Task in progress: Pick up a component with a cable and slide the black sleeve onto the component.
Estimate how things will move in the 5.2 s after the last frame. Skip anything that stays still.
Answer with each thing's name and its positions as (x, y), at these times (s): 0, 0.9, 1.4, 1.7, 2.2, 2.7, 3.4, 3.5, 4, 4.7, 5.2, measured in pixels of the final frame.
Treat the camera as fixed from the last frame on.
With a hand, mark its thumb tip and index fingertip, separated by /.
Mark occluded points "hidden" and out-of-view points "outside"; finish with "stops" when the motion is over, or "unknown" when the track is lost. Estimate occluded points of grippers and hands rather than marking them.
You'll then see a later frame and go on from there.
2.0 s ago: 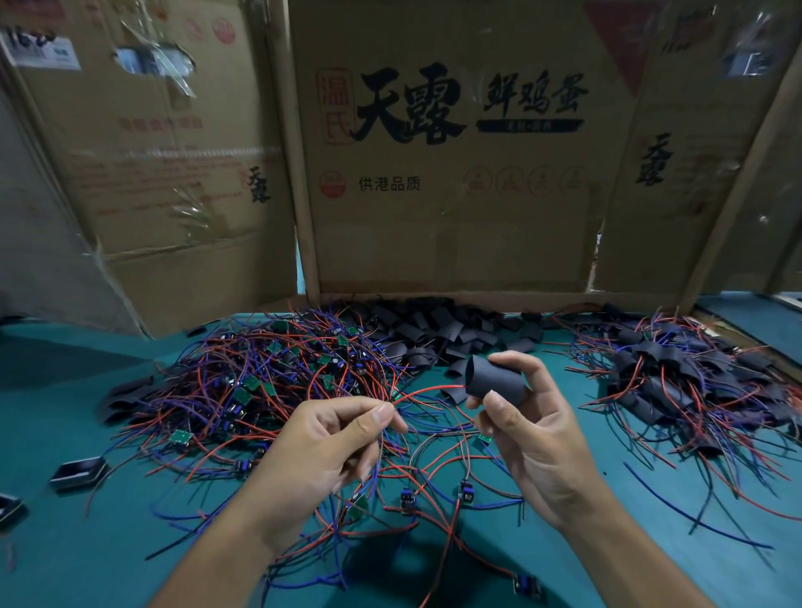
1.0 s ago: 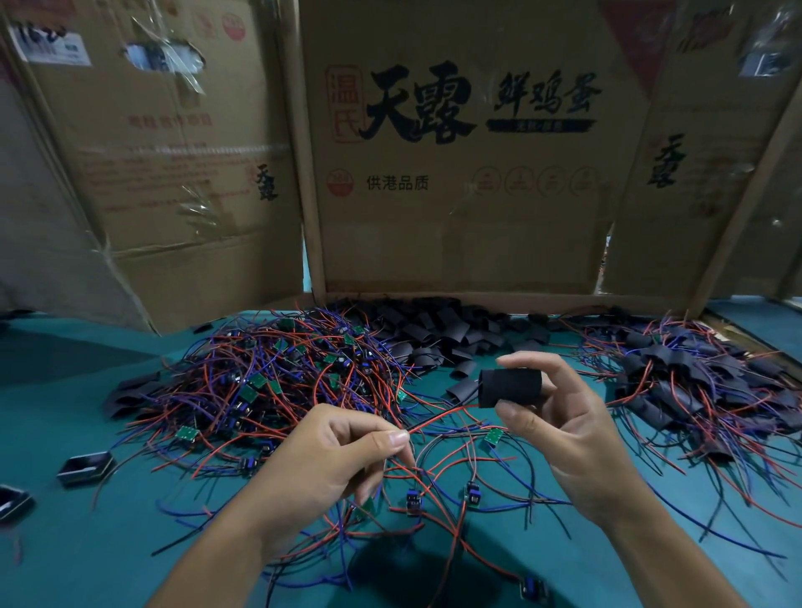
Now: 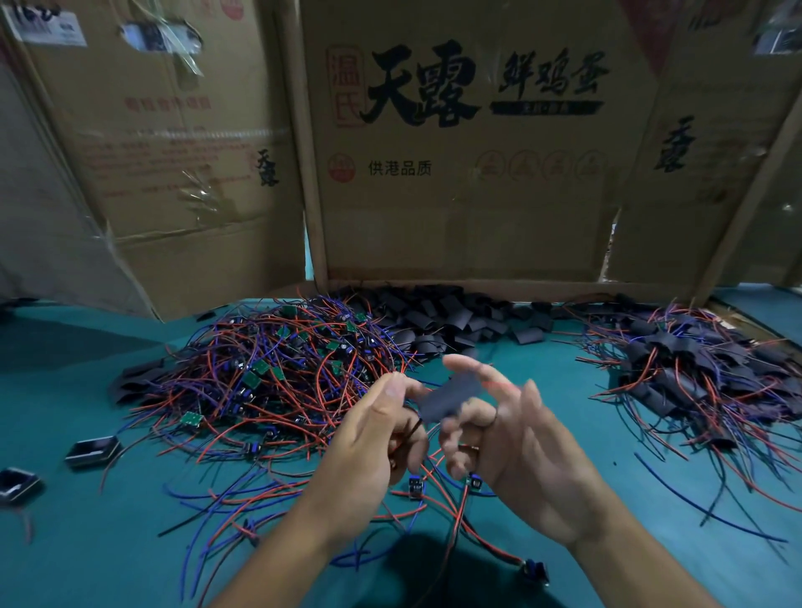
black sleeve: (447, 397) (458, 422) (471, 402) (465, 404) (462, 406) (461, 409) (460, 408) (458, 406) (468, 404) (569, 351) (609, 292)
small circuit board with wires: (401, 441) (435, 441) (439, 425) (426, 411) (425, 403) (424, 401) (439, 408) (438, 408) (463, 407) (568, 353) hidden
left hand: (397, 380)/(433, 407) (435, 451)/(443, 457) (435, 425)/(444, 429) (434, 427)/(427, 411) (428, 417)/(423, 394) (423, 415)/(423, 393) (423, 422)/(427, 408) (425, 420)/(426, 405) (427, 430)/(452, 409) (426, 436)/(433, 417) (369, 398)/(360, 424)
right hand: (511, 383)/(439, 363) (465, 388)/(456, 414) (464, 403)/(448, 396) (456, 410)/(440, 386) (450, 418)/(441, 385) (452, 419)/(435, 389) (447, 422)/(437, 391) (447, 422)/(435, 390) (460, 403)/(460, 409) (555, 353)/(557, 354) (589, 306)/(614, 308)

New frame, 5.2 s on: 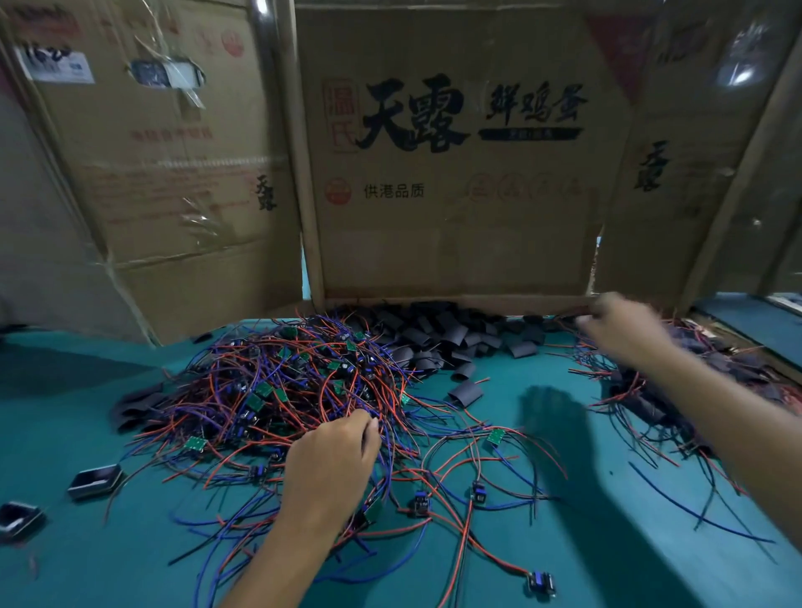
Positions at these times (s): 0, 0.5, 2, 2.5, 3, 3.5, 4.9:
black sleeve: hidden hidden (458, 437) (461, 431) (460, 432) (469, 422) (467, 422)
small circuit board with wires: hidden hidden hidden hidden (281, 381) (298, 294) (347, 375)
left hand: (373, 418)/(366, 443) (374, 426)/(364, 453) (389, 427)/(388, 397) (262, 398)/(293, 372) (293, 392)/(292, 374) (313, 289)/(307, 293) (329, 382)/(342, 374)
right hand: (579, 321)/(603, 322) (456, 372)/(470, 354) (450, 448)/(441, 427) (458, 440)/(442, 426) (458, 438)/(442, 426) (465, 426)/(452, 420) (463, 433)/(460, 412)

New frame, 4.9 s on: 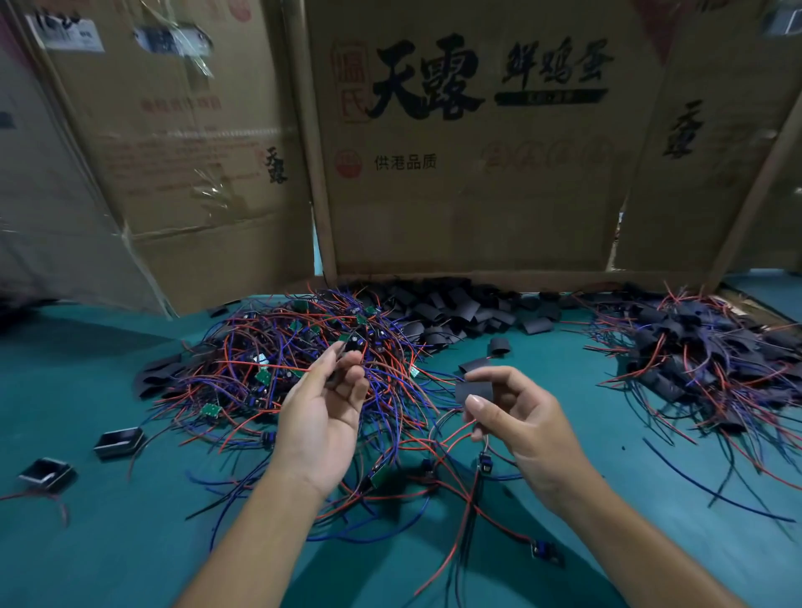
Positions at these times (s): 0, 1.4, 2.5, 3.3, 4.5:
black sleeve: (474, 392) hidden (482, 448) (478, 436) (496, 424)
small circuit board with wires: (353, 345) (437, 432) (449, 478) (432, 500) (430, 506)
left hand: (336, 352)/(349, 344) (464, 419)/(456, 387) (470, 421)/(468, 453) (460, 407)/(464, 435) (456, 417)/(468, 437)
right hand: (468, 403)/(466, 383) (451, 421)/(465, 448) (469, 452)/(485, 446) (469, 451)/(465, 418) (485, 451)/(482, 414)

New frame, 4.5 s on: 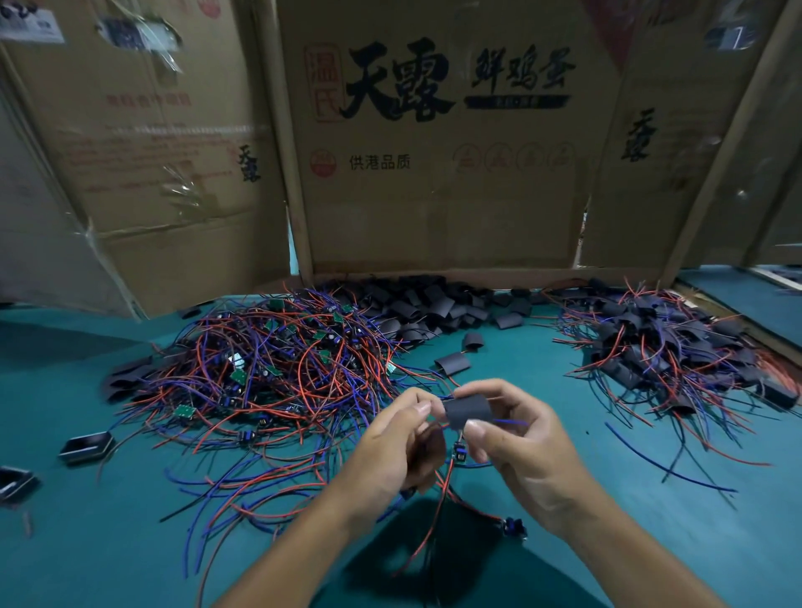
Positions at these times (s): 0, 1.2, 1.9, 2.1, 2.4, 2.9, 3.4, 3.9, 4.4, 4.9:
black sleeve: (467, 411) (469, 424) (469, 425) (466, 426) (467, 420) (459, 420) (464, 416) (467, 424) (488, 412) (596, 308)
small circuit board with wires: (406, 493) (420, 435) (438, 427) (434, 429) (439, 422) (449, 422) (457, 416) (463, 425) (486, 415) (594, 312)
left hand: (430, 406)/(441, 425) (436, 443)/(423, 436) (443, 435)/(437, 425) (437, 435)/(439, 425) (433, 434)/(436, 413) (444, 427)/(445, 424) (439, 431)/(445, 412) (433, 438)/(427, 421) (327, 377)/(338, 380) (353, 379)/(360, 387)
right hand: (457, 436)/(454, 403) (448, 437)/(448, 415) (446, 437)/(447, 421) (433, 446)/(442, 425) (440, 431)/(441, 418) (458, 419)/(444, 421) (465, 410)/(443, 419) (464, 407)/(464, 430) (477, 392)/(499, 421) (589, 288)/(594, 306)

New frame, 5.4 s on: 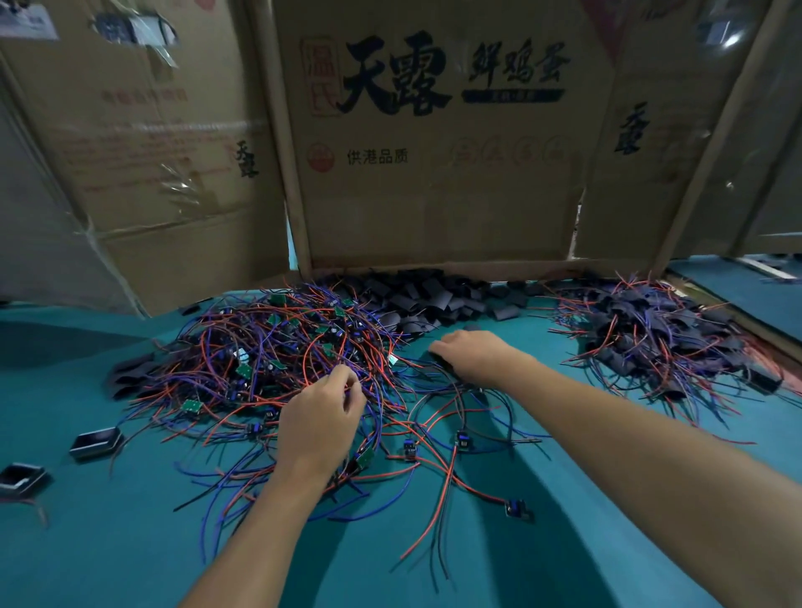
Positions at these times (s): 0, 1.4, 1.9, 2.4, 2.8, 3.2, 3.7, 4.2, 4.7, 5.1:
black sleeve: (441, 360) (487, 373) (487, 363) (501, 356) (499, 350) (492, 357) (436, 378) (497, 332) (450, 355) (489, 338)
small circuit board with wires: hidden hidden (343, 324) (319, 260) (360, 276) (374, 389) (394, 412) (411, 433) (397, 426) (389, 431)
left hand: (353, 381)/(353, 396) (350, 318)/(353, 320) (334, 328)/(346, 319) (320, 272)/(312, 264) (364, 279)/(372, 269) (392, 363)/(394, 368) (395, 366)/(403, 368) (424, 383)/(431, 389) (437, 374)/(428, 397) (421, 361)/(409, 401)
right hand: (456, 357)/(438, 351) (471, 365)/(451, 370) (471, 360)/(461, 359) (484, 354)/(478, 355) (484, 355)/(477, 357) (481, 355)/(472, 358) (434, 390)/(418, 384) (496, 337)/(469, 336) (442, 371)/(431, 364) (490, 344)/(472, 339)

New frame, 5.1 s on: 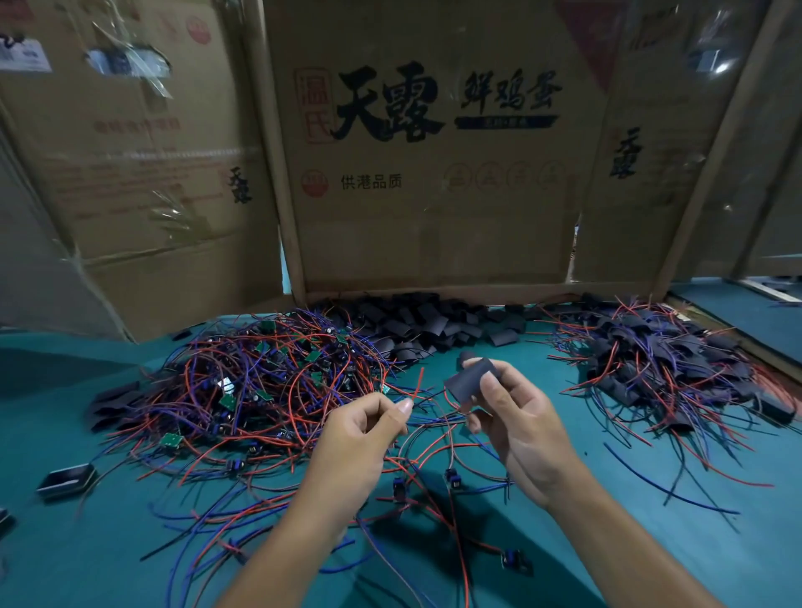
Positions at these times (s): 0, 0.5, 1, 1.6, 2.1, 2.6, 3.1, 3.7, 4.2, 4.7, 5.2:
black sleeve: (472, 381) (465, 386) (458, 387) (455, 393) (453, 395) (456, 399) (458, 409) (470, 406) (452, 421) (437, 436) (463, 419)
small circuit board with wires: (373, 474) (362, 480) (365, 485) (350, 503) (350, 503) (347, 509) (346, 519) (347, 528) (347, 538) (379, 532) (407, 480)
left hand: (409, 397)/(396, 440) (402, 393)/(389, 436) (417, 402)/(396, 444) (409, 410)/(393, 446) (405, 401)/(387, 443) (406, 398)/(377, 442) (413, 398)/(389, 443) (412, 403)/(417, 424) (416, 412)/(420, 426) (409, 406)/(409, 387) (452, 485)/(430, 444)
right hand: (483, 378)/(465, 371) (470, 396)/(465, 372) (463, 403)/(461, 371) (454, 409)/(457, 379) (458, 412)/(456, 380) (459, 409)/(456, 384) (447, 421)/(441, 393) (465, 423)/(446, 385) (434, 437)/(430, 400) (402, 449)/(406, 448) (463, 385)/(443, 409)

